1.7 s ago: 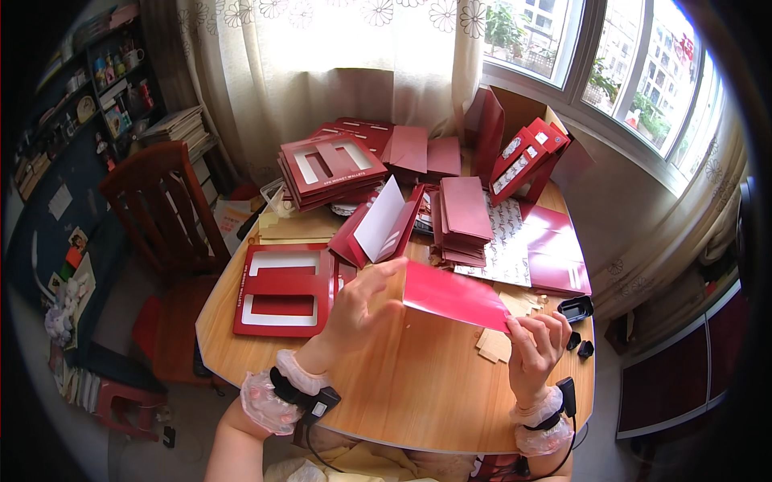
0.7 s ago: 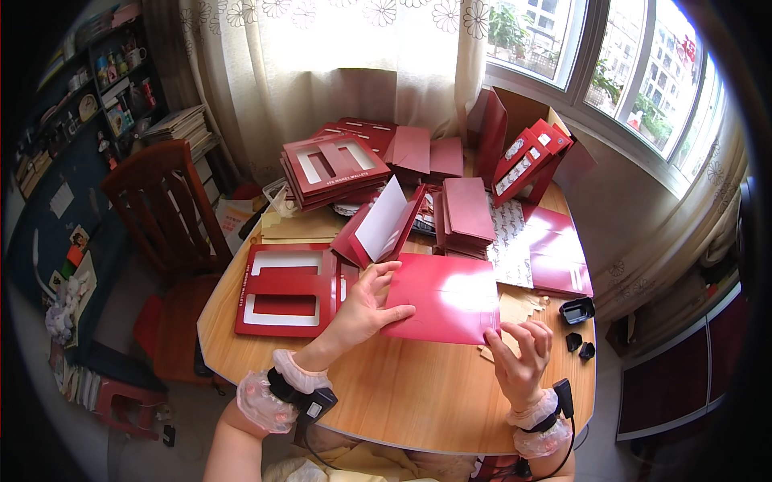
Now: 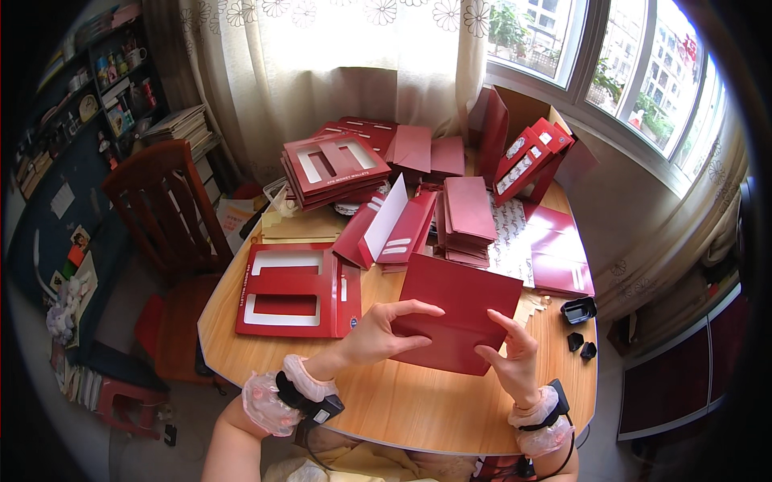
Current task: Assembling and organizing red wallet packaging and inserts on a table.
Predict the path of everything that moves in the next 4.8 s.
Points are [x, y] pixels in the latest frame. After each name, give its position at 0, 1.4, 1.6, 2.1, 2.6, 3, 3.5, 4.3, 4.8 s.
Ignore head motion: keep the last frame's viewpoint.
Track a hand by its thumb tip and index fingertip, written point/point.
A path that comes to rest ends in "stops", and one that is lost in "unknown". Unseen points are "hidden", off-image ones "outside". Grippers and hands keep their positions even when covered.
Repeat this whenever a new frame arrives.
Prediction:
left hand: [427, 341]/[441, 310] [428, 335]/[438, 289] [427, 332]/[435, 288] [423, 329]/[435, 298] [428, 339]/[438, 302] [426, 335]/[436, 301] [426, 333]/[434, 301] [423, 330]/[431, 309] [427, 334]/[429, 314]
right hand: [475, 351]/[488, 311] [483, 347]/[505, 296] [482, 346]/[505, 297] [480, 348]/[495, 308] [474, 350]/[491, 304] [475, 349]/[492, 307] [476, 345]/[494, 311] [480, 347]/[490, 323] [484, 350]/[489, 327]

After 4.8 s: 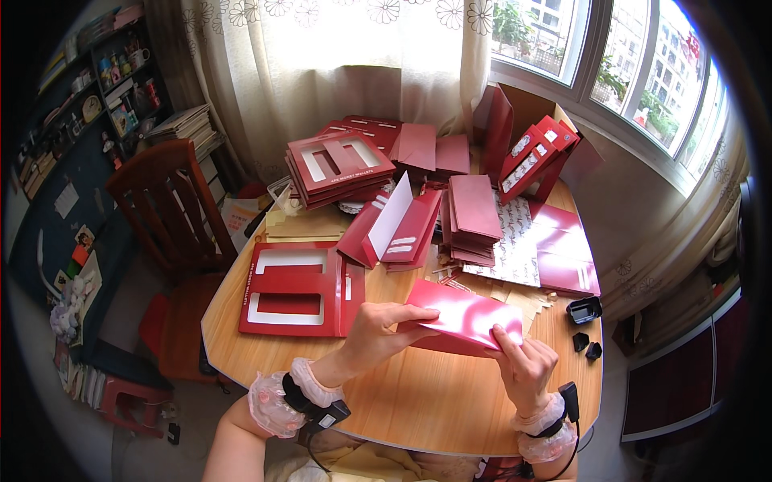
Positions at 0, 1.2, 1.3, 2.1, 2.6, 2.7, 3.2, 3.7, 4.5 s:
glossy red cardboard insert: [463, 317] [464, 324] [464, 324] [465, 313] [458, 296] [462, 298] [455, 347] [459, 348] [441, 316]
left hand: [433, 333]/[435, 312] [447, 362]/[448, 348] [447, 363]/[448, 348] [445, 348]/[452, 314] [438, 338]/[428, 283] [437, 338]/[430, 285] [443, 359]/[449, 336] [445, 363]/[451, 362] [413, 312]/[415, 305]
right hand: [490, 350]/[496, 326] [470, 355]/[475, 339] [471, 356]/[476, 341] [475, 353]/[485, 329] [482, 346]/[501, 304] [478, 346]/[491, 312] [469, 362]/[469, 348] [474, 363]/[471, 352] [523, 326]/[527, 323]

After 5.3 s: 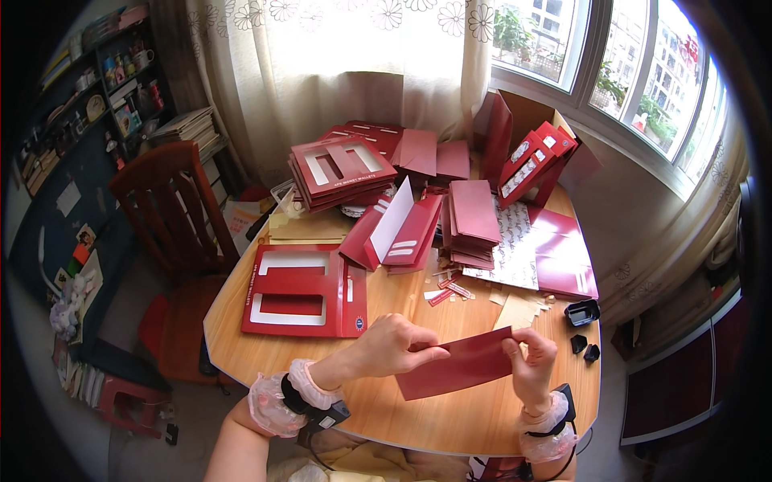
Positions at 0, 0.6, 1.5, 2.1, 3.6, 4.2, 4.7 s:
glossy red cardboard insert: [458, 364] [476, 346] [415, 235] [412, 214] [439, 234] stops
left hand: [443, 354]/[433, 352] [435, 339]/[431, 336] [397, 289]/[389, 289] [399, 250]/[392, 251] [430, 289]/[432, 273] [424, 289]/[425, 281] [421, 289]/[421, 282]
right hand: [502, 342]/[503, 342] [526, 324]/[525, 328] [529, 321]/[523, 326] [508, 329]/[504, 335] [516, 288]/[518, 272] [525, 281]/[524, 276] [526, 277]/[527, 273]

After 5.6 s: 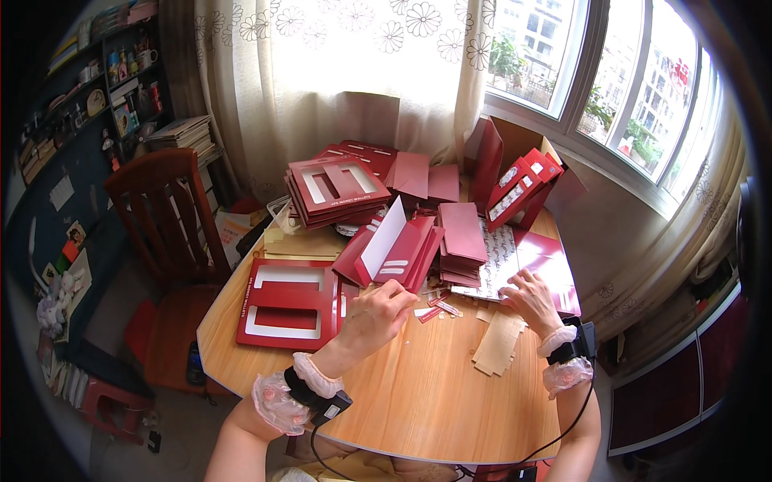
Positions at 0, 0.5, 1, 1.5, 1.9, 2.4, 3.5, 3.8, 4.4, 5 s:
white sheet with red ribbon pattern: [497, 261] [497, 261] [498, 260] [498, 261] [505, 263] [504, 290] stops
right hand: [503, 303]/[505, 294] [506, 300]/[506, 293] [511, 298]/[508, 292] [516, 284]/[512, 275] [530, 297]/[528, 291] [501, 339]/[505, 323] [501, 331]/[505, 313] [497, 329]/[500, 314] [465, 315]/[479, 297] [472, 317]/[478, 306]

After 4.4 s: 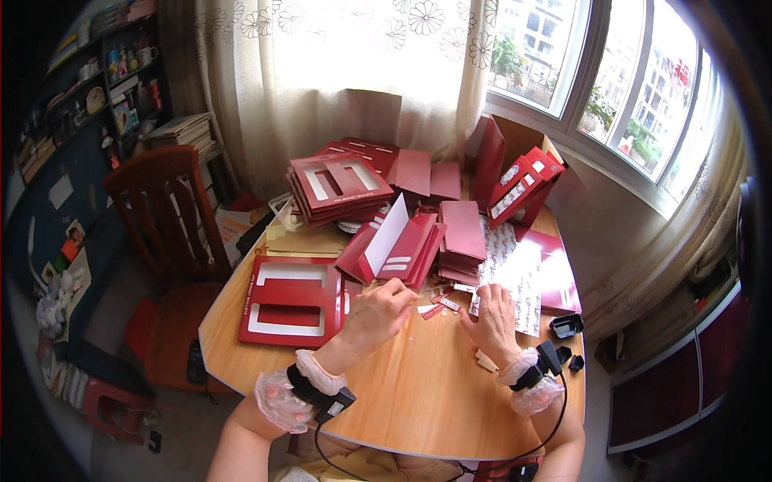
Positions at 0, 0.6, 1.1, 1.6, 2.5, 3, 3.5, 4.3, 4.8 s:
white sheet with red ribbon pattern: [509, 286] [508, 287] [508, 284] [491, 312] [465, 287] [467, 298] [461, 313] [467, 312] [467, 323]
left hand: [410, 306]/[411, 299] [409, 307]/[411, 301] [411, 306]/[412, 299] [443, 329]/[441, 290] [439, 342]/[448, 298] [440, 351]/[448, 307] [430, 346]/[447, 327] [420, 325]/[438, 286] [430, 343]/[447, 333]
right hand: [466, 311]/[480, 293] [473, 313]/[479, 303] [511, 302]/[512, 303] [467, 362]/[455, 349] [491, 341]/[518, 299] [472, 361]/[485, 322] [478, 355]/[492, 332] [491, 353]/[491, 345] [487, 356]/[489, 350]

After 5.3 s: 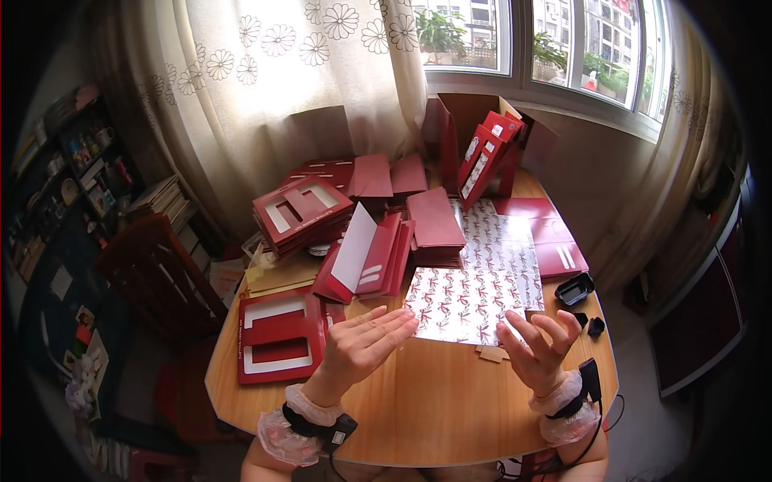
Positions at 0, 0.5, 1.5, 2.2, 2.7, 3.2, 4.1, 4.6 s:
white sheet with red ribbon pattern: [462, 306] [458, 305] [447, 311] [449, 324] [439, 340] [457, 331] [452, 317] [454, 319]
left hand: [402, 333]/[415, 319] [378, 296]/[382, 284] [427, 347]/[426, 306] [418, 339]/[424, 318] [436, 364]/[451, 349] [405, 332]/[413, 322] [400, 323]/[409, 316] [389, 317]/[401, 308]
right hand: [505, 334]/[503, 329] [505, 339]/[504, 337] [479, 350]/[489, 306] [484, 350]/[487, 336] [469, 362]/[467, 356] [499, 348]/[500, 342] [504, 327]/[511, 323] [505, 337]/[509, 332]

